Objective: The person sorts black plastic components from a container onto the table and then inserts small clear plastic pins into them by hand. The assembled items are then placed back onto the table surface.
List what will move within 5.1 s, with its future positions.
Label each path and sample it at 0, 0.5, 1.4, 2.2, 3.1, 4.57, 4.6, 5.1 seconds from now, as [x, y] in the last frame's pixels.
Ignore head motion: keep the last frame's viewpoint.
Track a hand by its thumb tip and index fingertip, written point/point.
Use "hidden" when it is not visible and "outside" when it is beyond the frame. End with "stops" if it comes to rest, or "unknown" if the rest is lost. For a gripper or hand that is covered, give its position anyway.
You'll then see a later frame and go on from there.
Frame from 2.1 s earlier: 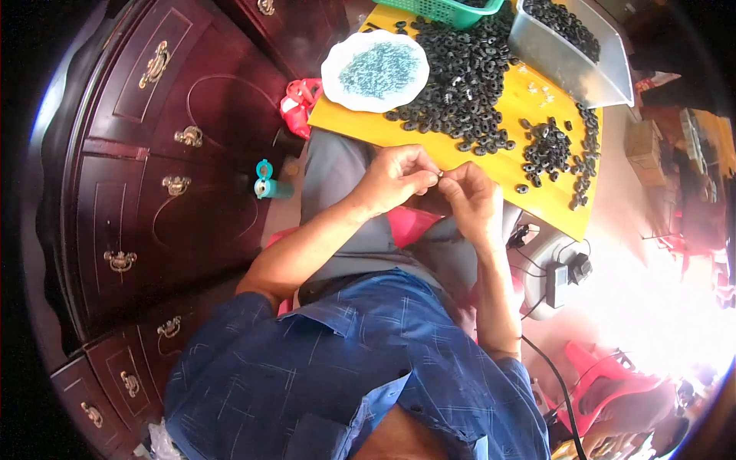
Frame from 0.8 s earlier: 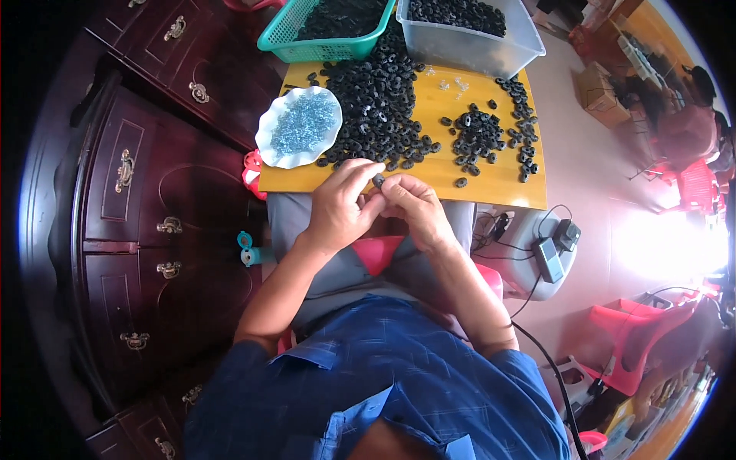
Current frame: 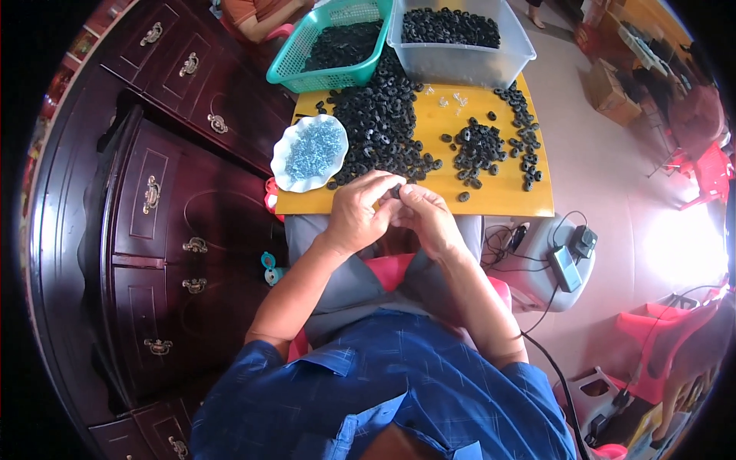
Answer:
small black oval plastic component: [396, 191] [385, 204] hidden hidden hidden hidden hidden hidden
left hand: [395, 200]/[401, 180] [378, 205]/[381, 200] [460, 188]/[468, 183] [438, 161]/[438, 159] [464, 177]/[464, 171] [351, 202]/[361, 203] [351, 202]/[360, 203] [359, 207]/[365, 194]
right hand: [406, 187]/[392, 195] [392, 199]/[391, 218] [380, 243]/[387, 240] [382, 232]/[385, 229] [386, 235]/[390, 232] [464, 96]/[470, 96] [464, 92]/[471, 92] [383, 185]/[382, 178]

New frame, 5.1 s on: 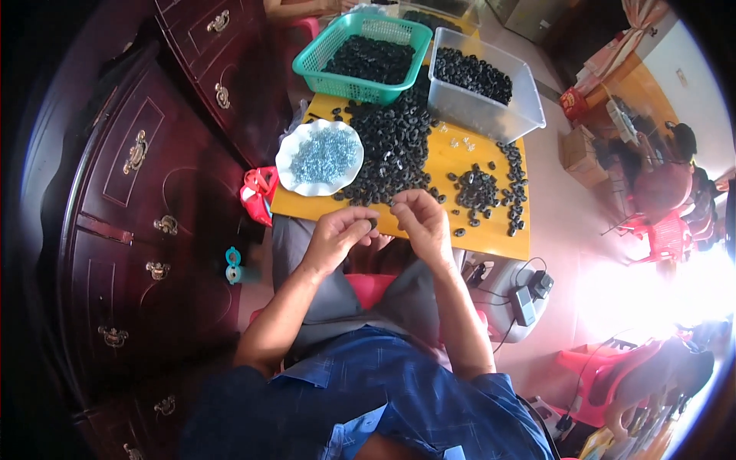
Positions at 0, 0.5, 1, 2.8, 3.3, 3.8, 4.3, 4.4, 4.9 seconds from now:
small black oval plastic component: [373, 223] [366, 223] [380, 216] [385, 238] [380, 236] [381, 237] [377, 234] stops
left hand: [369, 223]/[374, 212] [367, 224]/[372, 218] [374, 216]/[376, 210] [378, 236]/[384, 233] [373, 233]/[379, 230] [372, 233]/[378, 230] [369, 232]/[375, 229] [368, 232]/[375, 230] [366, 227]/[375, 223]
right hand: [397, 207]/[397, 201] [396, 220]/[394, 214] [406, 220]/[403, 216] [425, 219]/[426, 220] [465, 203]/[467, 197] [466, 200]/[464, 196] [463, 205]/[461, 202] [460, 211]/[459, 206] [457, 209]/[460, 206]

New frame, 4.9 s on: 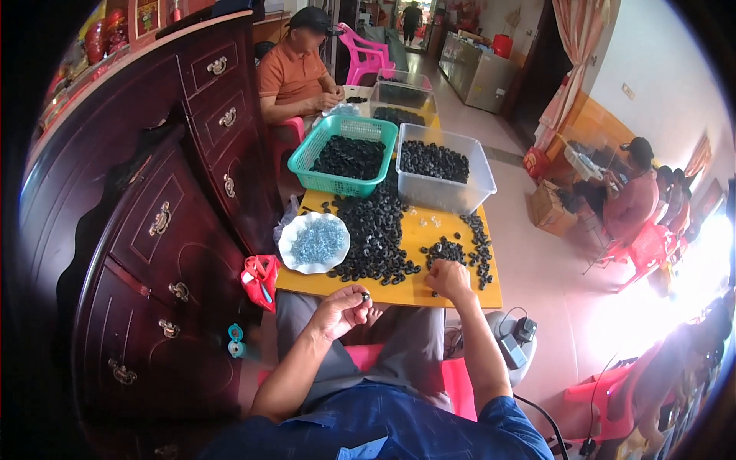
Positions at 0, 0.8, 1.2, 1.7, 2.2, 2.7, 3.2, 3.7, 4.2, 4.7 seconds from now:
small black oval plastic component: [366, 297] [369, 299] [373, 302] [382, 306] [389, 295] [395, 283] [403, 278] [411, 266] [390, 272] hidden
left hand: [357, 295]/[363, 291] [364, 297]/[369, 296] [367, 300]/[370, 299] [379, 307]/[379, 305] [378, 306]/[378, 305] [397, 289]/[400, 272] [406, 283]/[410, 272] [416, 274]/[418, 263] [389, 278]/[394, 268] [398, 229]/[402, 224]
right hand: [432, 276]/[435, 274] [378, 298]/[376, 297] [380, 302]/[378, 300] [389, 304]/[390, 306] [386, 306]/[390, 309] [400, 288]/[393, 292] [415, 282]/[403, 281] [429, 275]/[409, 271] [420, 279]/[405, 282] [392, 291]/[386, 292]

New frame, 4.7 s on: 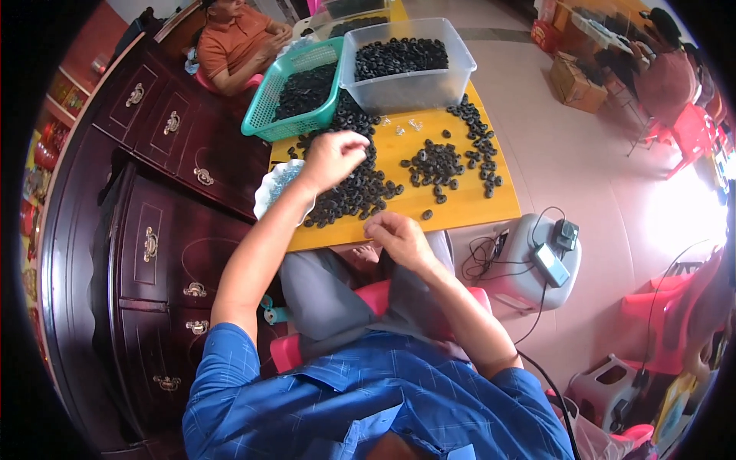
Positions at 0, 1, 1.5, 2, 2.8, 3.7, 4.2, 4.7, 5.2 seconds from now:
left hand: [362, 153]/[366, 145] [417, 181]/[410, 179] [347, 207]/[351, 212] [352, 255]/[357, 258] [351, 256]/[357, 259] [345, 252]/[349, 247] [345, 257]/[342, 248] [350, 261]/[352, 255] [350, 257]/[353, 252]
right hand: [371, 228]/[369, 229] [369, 238]/[370, 239] [443, 153]/[444, 153] [468, 120]/[466, 117] [457, 120]/[463, 118] [369, 219]/[368, 217] [360, 239]/[360, 238] [354, 249]/[355, 248] [355, 246]/[355, 247]

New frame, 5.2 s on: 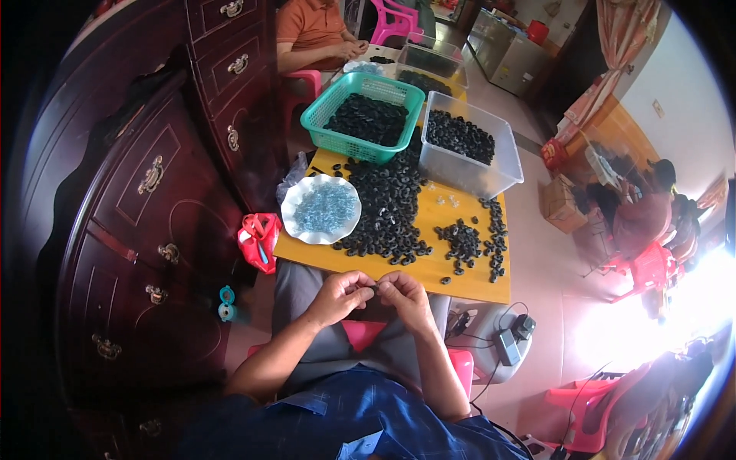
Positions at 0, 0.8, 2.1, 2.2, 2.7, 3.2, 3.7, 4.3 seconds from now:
small black oval plastic component: [374, 289] [374, 290] [369, 272] [367, 270] [386, 282] [383, 289] stops
left hand: [371, 292]/[374, 288] [371, 292]/[374, 287] [374, 277]/[373, 270] [375, 271]/[372, 268] [383, 283]/[384, 278] [380, 292]/[381, 287] stops
right hand: [383, 284]/[380, 285] [381, 290]/[378, 291] [385, 293]/[387, 286] [387, 290]/[388, 285] [396, 284]/[395, 280] [390, 293]/[391, 291] stops

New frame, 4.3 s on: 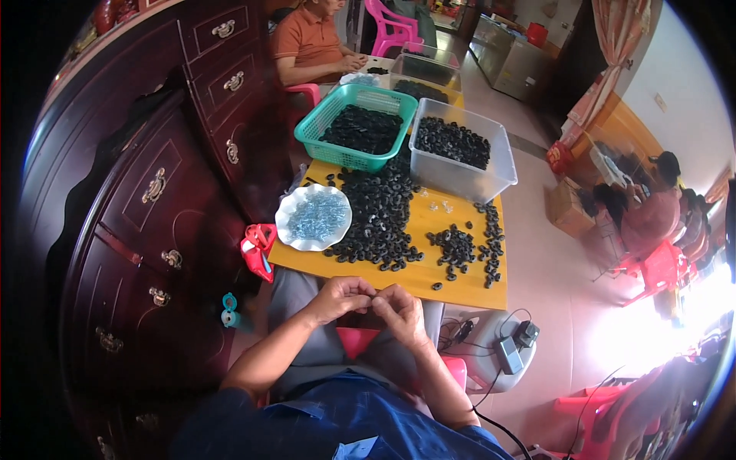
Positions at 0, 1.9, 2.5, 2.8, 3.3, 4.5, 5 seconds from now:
left hand: [369, 298]/[373, 293] [371, 291]/[371, 287] [366, 288]/[370, 285] [367, 292]/[372, 289] [370, 297]/[372, 295] [368, 295]/[370, 277] [371, 297]/[371, 283]
right hand: [376, 301]/[380, 301] [445, 259]/[449, 256] [392, 278]/[387, 272] [381, 292]/[379, 288] [378, 298]/[378, 296] [377, 290]/[369, 294] [380, 287]/[367, 293]

